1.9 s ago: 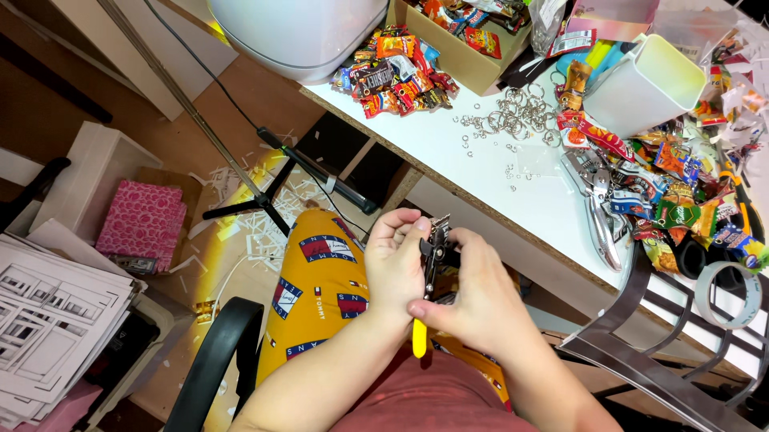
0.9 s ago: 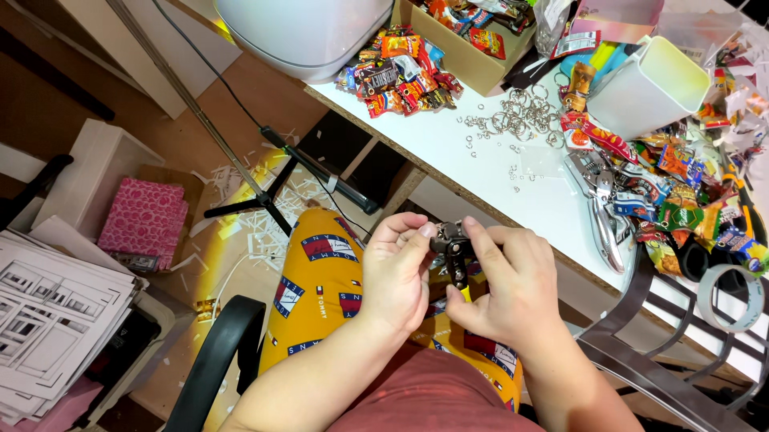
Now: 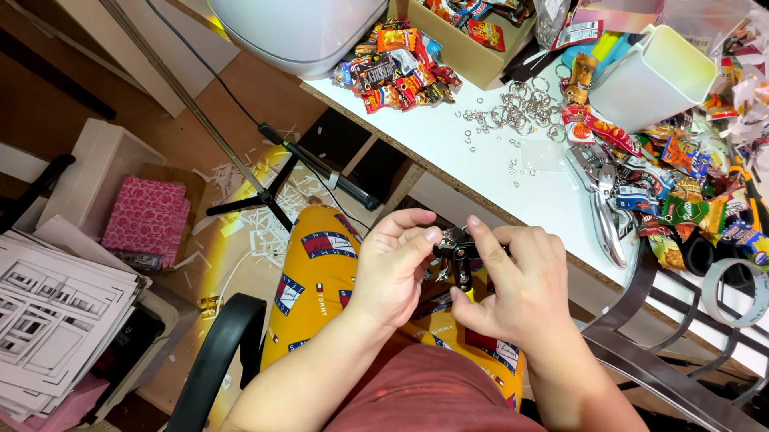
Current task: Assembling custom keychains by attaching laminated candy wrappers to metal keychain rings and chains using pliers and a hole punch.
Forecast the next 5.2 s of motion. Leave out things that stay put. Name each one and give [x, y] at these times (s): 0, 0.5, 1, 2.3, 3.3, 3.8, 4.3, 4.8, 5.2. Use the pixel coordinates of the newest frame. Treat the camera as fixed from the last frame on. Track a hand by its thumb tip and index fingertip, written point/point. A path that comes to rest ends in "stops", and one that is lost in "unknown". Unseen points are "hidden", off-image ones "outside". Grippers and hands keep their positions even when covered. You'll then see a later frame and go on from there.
yellow-handled pliers: [463, 271] [462, 273] [461, 277] [463, 284] [462, 285] [463, 284] [468, 293] stops
brown Hershey's wrapper keychain: [449, 241] [453, 247] [452, 249] [456, 256] [454, 258] [458, 259] [461, 262] [468, 264] [466, 268]
left hand: [438, 232]/[432, 212] [442, 236]/[433, 219] [445, 239]/[433, 224] [453, 245]/[441, 236] [448, 247]/[437, 239] [449, 249]/[438, 241] [461, 256]/[445, 237] [459, 263]/[445, 241] [458, 262]/[444, 247]
right hand: [454, 282]/[470, 219] [453, 283]/[471, 223] [450, 289]/[466, 224] [444, 289]/[483, 262] [444, 290]/[481, 267] [446, 288]/[484, 265] [451, 305]/[478, 270] [447, 295]/[485, 268] [449, 295]/[486, 269]

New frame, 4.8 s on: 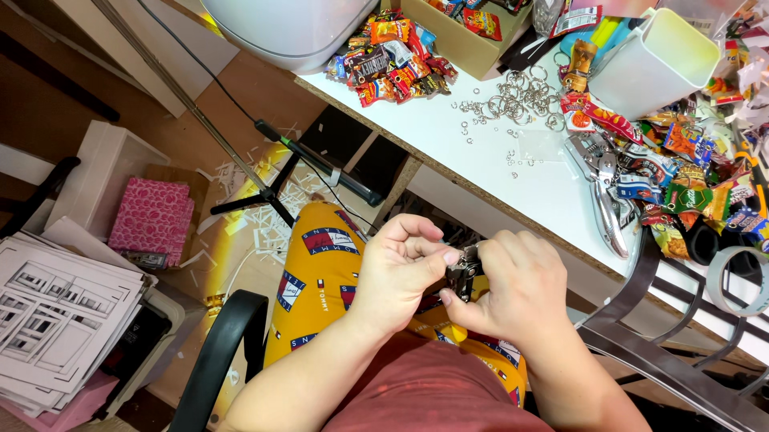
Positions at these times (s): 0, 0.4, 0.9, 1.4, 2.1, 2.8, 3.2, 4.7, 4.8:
yellow-handled pliers: [463, 284] [461, 287] [466, 293] [466, 292] [467, 293] [465, 287] [469, 296] [464, 302] [487, 307]
brown Hershey's wrapper keychain: [464, 257] [462, 260] [465, 264] [461, 263] [461, 267] [464, 258] [457, 274] [461, 256] [459, 250]
left hand: [455, 255]/[440, 233] [454, 255]/[440, 240] [459, 261]/[442, 240] [456, 262]/[439, 243] [454, 265]/[435, 238] [455, 263]/[440, 219] [450, 276]/[446, 210] [452, 259]/[437, 196] [446, 253]/[429, 193]
right hand: [444, 288]/[482, 261] [445, 287]/[482, 261] [447, 300]/[482, 269] [447, 304]/[486, 278] [448, 304]/[483, 286] [446, 295]/[478, 281] [450, 305]/[487, 281] [467, 306]/[481, 282] [516, 276]/[496, 283]

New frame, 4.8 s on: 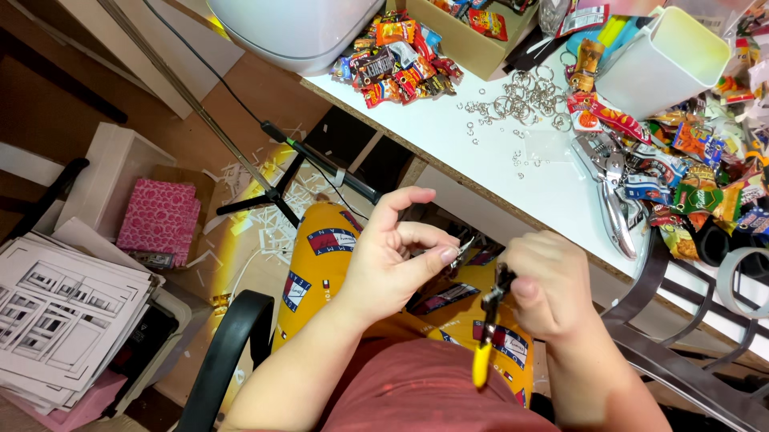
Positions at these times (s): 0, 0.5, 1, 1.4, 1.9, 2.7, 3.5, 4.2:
yellow-handled pliers: [493, 310] [455, 317] [455, 316] [458, 294] [473, 288] [475, 293] [480, 297] [483, 297]
brown Hershey's wrapper keychain: [464, 252] [470, 252] [467, 263] [475, 256] [464, 266] [463, 271] [464, 277] [467, 280]
left hand: [452, 255]/[434, 194] [459, 255]/[446, 207] [463, 259]/[464, 252] [458, 250]/[461, 243] [457, 257]/[464, 255] [460, 259]/[468, 262] [462, 262]/[472, 265] [465, 262]/[475, 263]
right hand: [522, 278]/[501, 284] [471, 267]/[472, 271] [473, 264]/[470, 263] [445, 295]/[497, 255] [460, 285]/[492, 257] [462, 292]/[495, 269] [464, 294]/[491, 278] [468, 297]/[495, 279]

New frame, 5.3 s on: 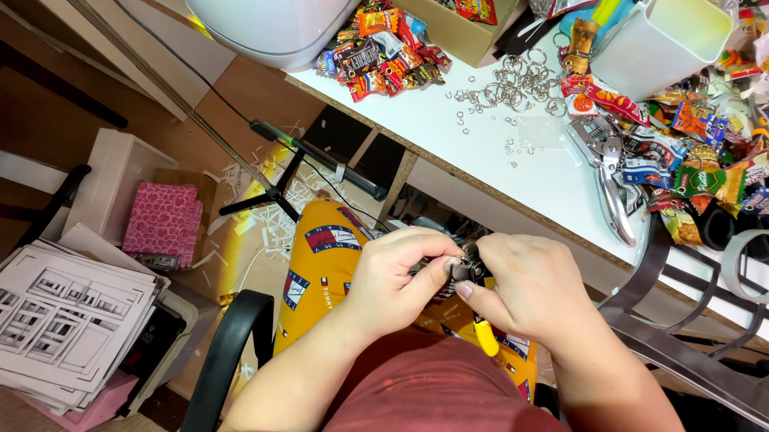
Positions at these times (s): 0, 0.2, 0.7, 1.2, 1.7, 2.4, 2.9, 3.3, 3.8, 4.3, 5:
yellow-handled pliers: [476, 292] [477, 292] [475, 286] [451, 292] [464, 330] [481, 343] [476, 334] [477, 337] [492, 346] [508, 360] [494, 357]
brown Hershey's wrapper keychain: [449, 283] [447, 285] [445, 284] [437, 259] [437, 245] [454, 260] [457, 274] [457, 281] [473, 288] [478, 308] [474, 301]
left hand: [450, 256]/[459, 259] [449, 255]/[458, 258] [446, 253]/[454, 254] [434, 234]/[439, 230] [426, 226]/[428, 210] [420, 233]/[425, 219] [436, 268]/[444, 269] [436, 263]/[439, 271] [449, 260]/[454, 256] [456, 273]/[459, 279] [449, 275]/[454, 272]
right hand: [462, 285]/[484, 270] [463, 286]/[484, 272] [460, 285]/[482, 269] [454, 265]/[455, 254] [446, 258]/[434, 256] [461, 273]/[461, 273] [453, 269]/[450, 270] [454, 274]/[447, 275] [467, 263]/[466, 272] [466, 292]/[464, 294] [467, 276]/[464, 281]

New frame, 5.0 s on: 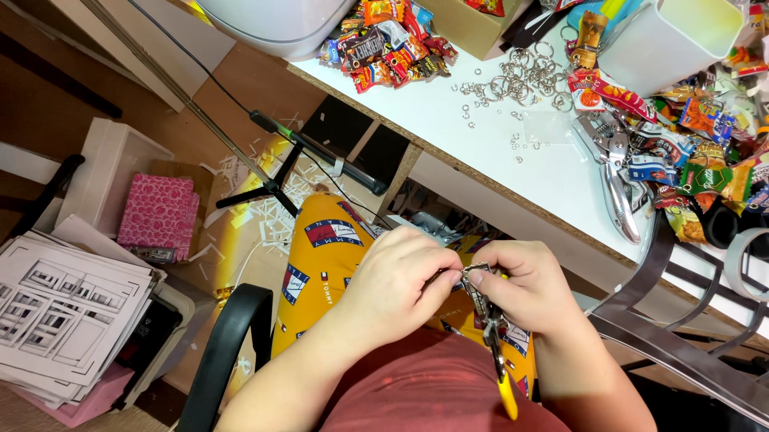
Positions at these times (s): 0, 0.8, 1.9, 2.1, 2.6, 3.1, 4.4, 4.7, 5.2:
yellow-handled pliers: [497, 354] [482, 342] [478, 339] [477, 336] [475, 337] [476, 342] [474, 342] [466, 337] [449, 320]
brown Hershey's wrapper keychain: [478, 298] [467, 283] [465, 288] [466, 286] [466, 286] [462, 296] [464, 295] [461, 284] [466, 263]
right hand: [471, 273]/[468, 278] [468, 269]/[463, 275] [467, 271]/[457, 273] [470, 268]/[460, 269] [467, 270]/[459, 270] [466, 277]/[463, 275] [473, 275]/[471, 275] [465, 272]/[471, 261] [469, 266]/[470, 268]

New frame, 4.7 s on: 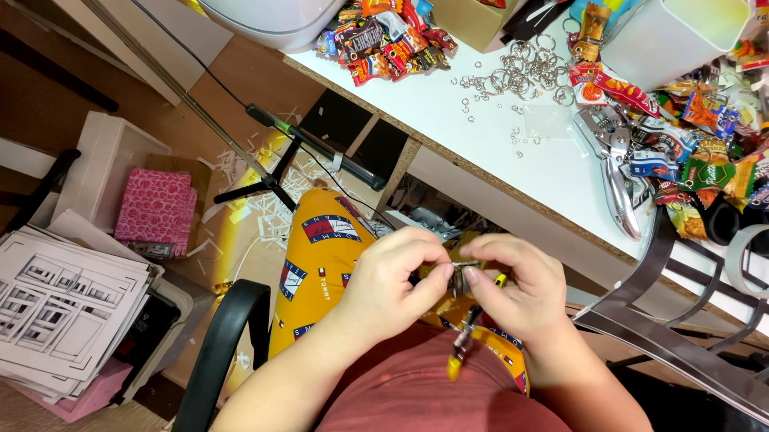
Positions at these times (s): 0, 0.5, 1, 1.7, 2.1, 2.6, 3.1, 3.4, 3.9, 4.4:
yellow-handled pliers: [465, 332] [448, 316] [450, 319] [494, 341] [491, 346] [492, 349] [489, 348] [483, 345] [475, 344] [475, 341]
brown Hershey's wrapper keychain: [460, 280] [466, 258] [468, 262] [464, 272] [467, 282] [470, 289] [470, 285] [466, 279] stops
left hand: [451, 264]/[450, 266] [454, 263]/[456, 268] [463, 268]/[459, 270] [449, 266]/[451, 266] [457, 282]/[449, 259] [446, 272]/[451, 255] [447, 282]/[455, 259] [450, 277]/[441, 254] [446, 261]/[436, 258] [444, 259]/[451, 248]
right hand: [464, 267]/[471, 256] [468, 261]/[469, 263] [470, 262]/[472, 271] [481, 272]/[485, 240] [469, 282]/[472, 244] [470, 288]/[470, 254] [471, 286]/[471, 254] [471, 283]/[467, 252] [470, 278]/[470, 252] [462, 276]/[465, 253]

